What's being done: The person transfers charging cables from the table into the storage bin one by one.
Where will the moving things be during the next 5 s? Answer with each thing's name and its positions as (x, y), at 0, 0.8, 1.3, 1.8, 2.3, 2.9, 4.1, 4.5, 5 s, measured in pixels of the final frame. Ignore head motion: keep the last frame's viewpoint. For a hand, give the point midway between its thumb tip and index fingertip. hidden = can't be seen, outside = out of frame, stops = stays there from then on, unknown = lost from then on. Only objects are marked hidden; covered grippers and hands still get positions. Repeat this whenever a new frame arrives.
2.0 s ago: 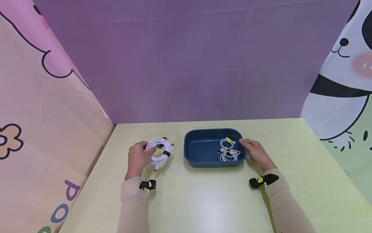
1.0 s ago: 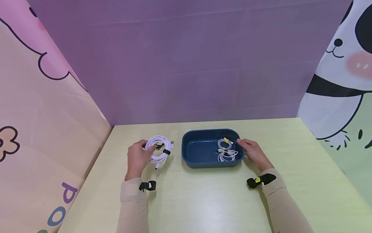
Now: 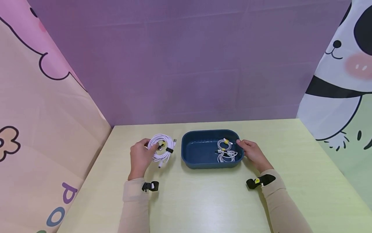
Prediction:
large white coiled cable with black strap: (161, 148) (163, 147) (163, 147) (165, 146) (168, 147) (172, 147) (178, 147) (179, 147) (181, 146)
left hand: (152, 143) (154, 142) (155, 142) (157, 142) (159, 142) (163, 142) (169, 142) stops

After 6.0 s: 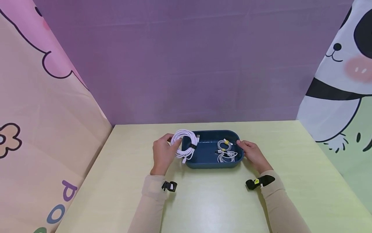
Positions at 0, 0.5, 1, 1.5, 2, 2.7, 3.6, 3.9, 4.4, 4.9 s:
large white coiled cable with black strap: (184, 144) (189, 143) (191, 141) (194, 141) (197, 144) (200, 147) (201, 150) (200, 151) stops
left hand: (175, 138) (179, 136) (182, 134) (185, 134) (187, 135) (192, 137) (192, 141) (192, 142) (190, 143) (189, 142)

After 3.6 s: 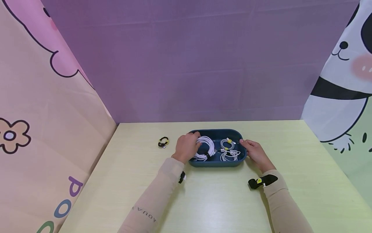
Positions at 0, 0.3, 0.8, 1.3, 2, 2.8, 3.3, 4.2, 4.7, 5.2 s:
left hand: (195, 140) (195, 141) (192, 141) (192, 141) (191, 143) (191, 141) (191, 138) (161, 140) stops

